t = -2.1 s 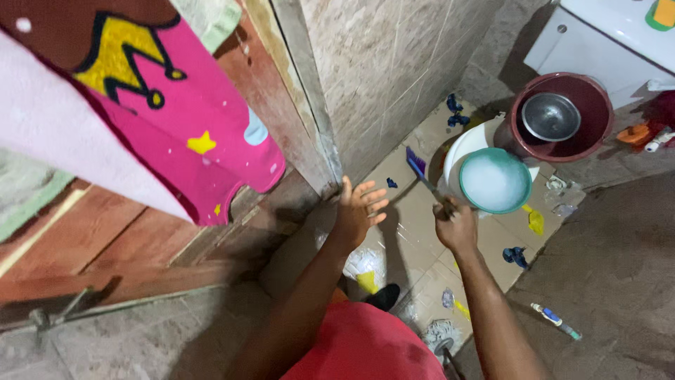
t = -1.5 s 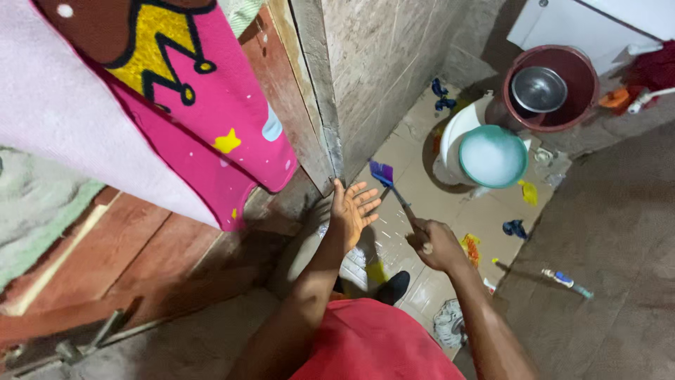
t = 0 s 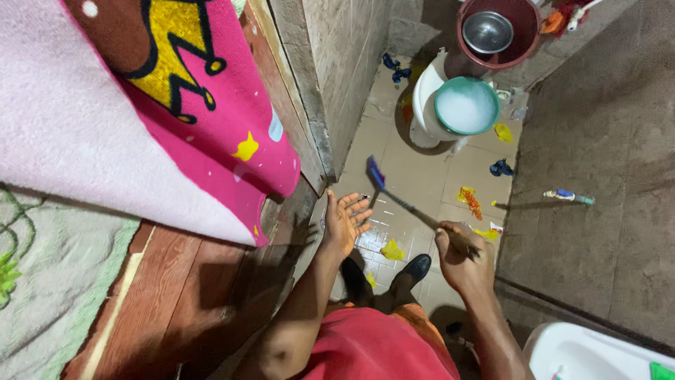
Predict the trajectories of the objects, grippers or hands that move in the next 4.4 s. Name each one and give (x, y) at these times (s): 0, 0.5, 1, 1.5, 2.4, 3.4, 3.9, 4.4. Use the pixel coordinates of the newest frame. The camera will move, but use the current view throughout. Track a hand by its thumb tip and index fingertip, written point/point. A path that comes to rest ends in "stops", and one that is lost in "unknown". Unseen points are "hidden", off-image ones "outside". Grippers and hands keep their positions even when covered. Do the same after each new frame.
purple-bristled broom with wooden handle: (411, 210) (407, 223) (379, 234) (404, 194) (420, 70) (427, 89) (415, 98) (424, 129)
left hand: (328, 192)/(357, 194) (307, 191)/(339, 190) (306, 189)/(339, 188) (301, 174)/(335, 171) (344, 59)/(376, 61) (350, 78)/(378, 83) (334, 97)/(363, 100) (339, 114)/(370, 120)
right hand: (440, 230)/(442, 224) (414, 237)/(415, 233) (401, 243)/(400, 237) (429, 201)/(431, 198) (437, 66)/(439, 74) (453, 81)/(451, 83) (426, 103)/(431, 100) (434, 137)/(440, 136)

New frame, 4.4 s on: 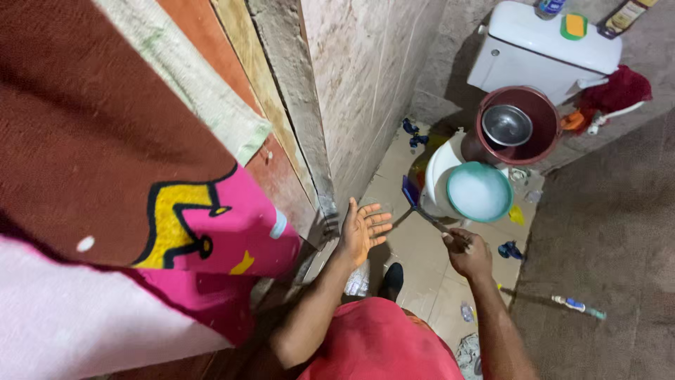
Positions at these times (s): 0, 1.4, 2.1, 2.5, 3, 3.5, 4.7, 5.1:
purple-bristled broom with wooden handle: (433, 222) (387, 270) (426, 273) (418, 275) (412, 302) (415, 294) (407, 285) (416, 221)
left hand: (350, 200)/(380, 206) (305, 260)/(343, 257) (321, 263)/(354, 262) (320, 272)/(353, 270) (319, 271)/(353, 268) (305, 265)/(341, 262) (323, 233)/(358, 235) (341, 196)/(374, 201)
right hand: (443, 234)/(450, 231) (386, 292)/(396, 281) (456, 297)/(461, 289) (417, 292)/(425, 284) (423, 321)/(428, 308) (435, 305)/(441, 296) (436, 285)/(441, 284) (420, 223)/(425, 226)

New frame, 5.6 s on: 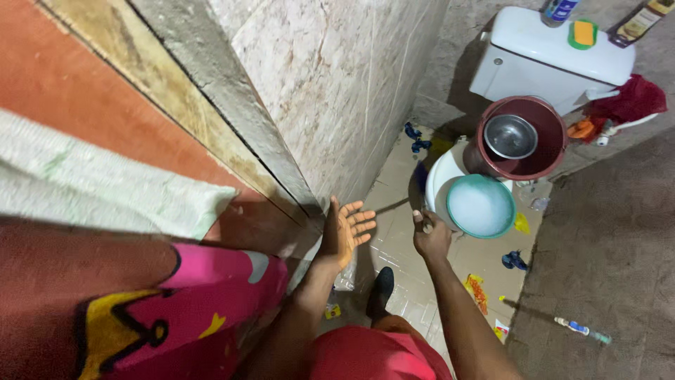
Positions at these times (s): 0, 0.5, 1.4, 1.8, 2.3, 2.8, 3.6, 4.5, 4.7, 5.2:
purple-bristled broom with wooden handle: (424, 206) (425, 215) (407, 247) (409, 243) (414, 195) (416, 228) (414, 219) (431, 272) (430, 252) (421, 261)
yellow and orange wrapper: (416, 190) (416, 190) (416, 190) (416, 190) (409, 184) (401, 176) (398, 186) (385, 215) (393, 216) (393, 216)
left hand: (331, 199)/(362, 204) (357, 197)/(384, 204) (336, 230)/(366, 233) (335, 231)/(365, 235) (339, 216)/(368, 222) (347, 219)/(375, 225) (330, 234)/(359, 237) (340, 249)/(368, 255) (335, 253)/(363, 257) (316, 268)/(346, 270)
right hand: (416, 212)/(424, 211) (420, 228)/(428, 224) (422, 255)/(426, 254) (425, 240)/(424, 245) (414, 205)/(420, 207) (432, 241)/(429, 241) (409, 228)/(417, 225) (456, 277)/(457, 276) (451, 265)/(451, 262) (425, 273)/(431, 276)

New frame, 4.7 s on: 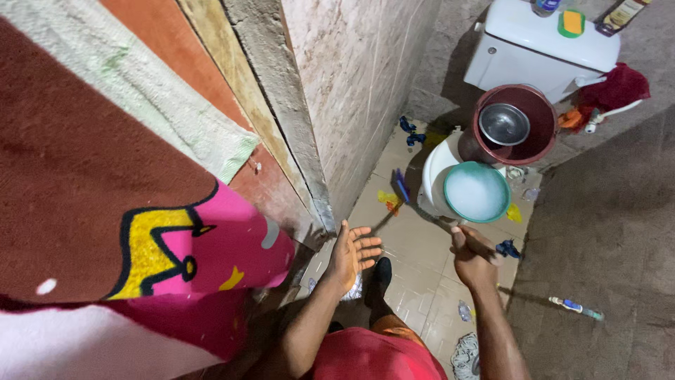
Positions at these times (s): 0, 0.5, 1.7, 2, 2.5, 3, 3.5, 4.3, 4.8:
purple-bristled broom with wooden handle: (435, 221) (424, 233) (443, 234) (456, 229) (471, 269) (442, 241) (415, 286) (419, 292) (408, 317)
yellow and orange wrapper: (388, 201) (388, 201) (388, 201) (388, 201) (403, 230) (400, 259) (377, 270) (371, 290) (352, 307)
left hand: (343, 223)/(370, 229) (325, 238)/(354, 242) (335, 269)/(370, 262) (353, 275)/(385, 263) (360, 270)/(393, 258) (321, 285)/(357, 273) (302, 296)/(338, 289) (312, 276)/(347, 279) (307, 271)/(340, 273)
right hand: (455, 230)/(455, 230) (430, 243)/(435, 247) (454, 250)/(459, 241) (461, 240)/(461, 231) (481, 287)/(488, 287) (457, 253)/(460, 250) (418, 318)/(427, 312) (418, 315)/(424, 307) (438, 311)/(439, 304)

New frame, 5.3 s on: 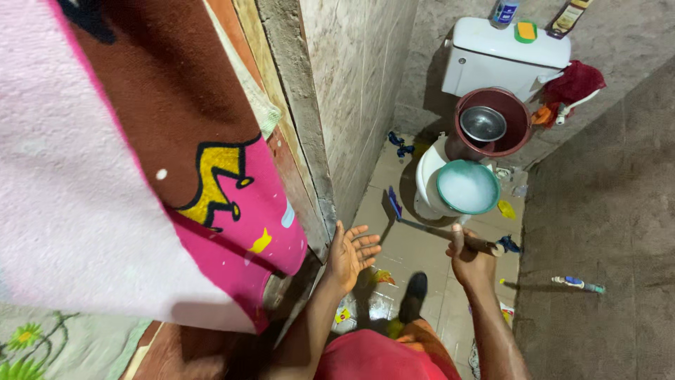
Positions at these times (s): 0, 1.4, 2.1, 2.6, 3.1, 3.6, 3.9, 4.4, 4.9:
purple-bristled broom with wooden handle: (435, 231) (437, 113) (443, 105) (439, 111) (440, 95) (439, 111) (444, 87) (434, 105) (426, 106)
crumpled dark blue wrapper: (394, 138) (394, 113) (395, 107) (394, 97) (396, 87) (399, 75) (399, 79) (400, 98) (388, 104)
small yellow scrap: hidden (416, 62) (409, 69) (407, 71) (407, 71) (407, 71) (407, 71) (407, 71) (397, 87)
left hand: (336, 224)/(366, 228) (383, 88)/(404, 99) (386, 99)/(406, 106) (381, 104)/(400, 112) (384, 103)/(403, 112) (386, 103)/(405, 112) (386, 107)/(404, 115) (381, 113)/(400, 123) (385, 114)/(404, 122)
right hand: (455, 227)/(455, 234) (483, 103)/(455, 115) (477, 91)/(468, 101) (480, 82)/(473, 103) (467, 79)/(460, 93) (470, 85)/(480, 98) (463, 80)/(460, 82) (437, 118)/(432, 118) (440, 123)/(436, 126)

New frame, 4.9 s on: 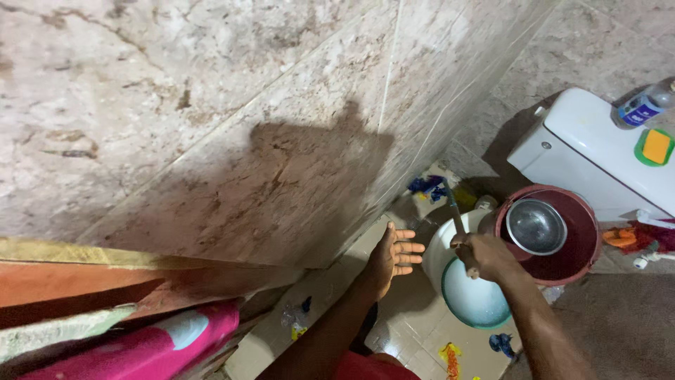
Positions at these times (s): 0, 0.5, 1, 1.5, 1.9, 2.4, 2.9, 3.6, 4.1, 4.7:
purple-bristled broom with wooden handle: (457, 218) (475, 207) (441, 228) (403, 292) (377, 363) (390, 370) (417, 318) (414, 298) (391, 367) outside
crumpled dark blue wrapper: (418, 185) (413, 195) (411, 197) (377, 239) (364, 275) (378, 258) stops
left hand: (388, 224)/(415, 234) (380, 224)/(405, 234) (376, 236)/(402, 246) (333, 281)/(364, 288) (297, 341)/(331, 346) (275, 359)/(314, 359) (305, 336)/(341, 335) (325, 324)/(356, 323) (300, 330)/(337, 326) (228, 356)/(274, 351)
right hand: (462, 253)/(457, 250) (473, 231)/(468, 224) (435, 262)/(431, 252) (397, 324)/(391, 314) outside (414, 366)/(411, 369) (448, 302)/(439, 312) (415, 313)/(421, 309) outside/(408, 368) outside

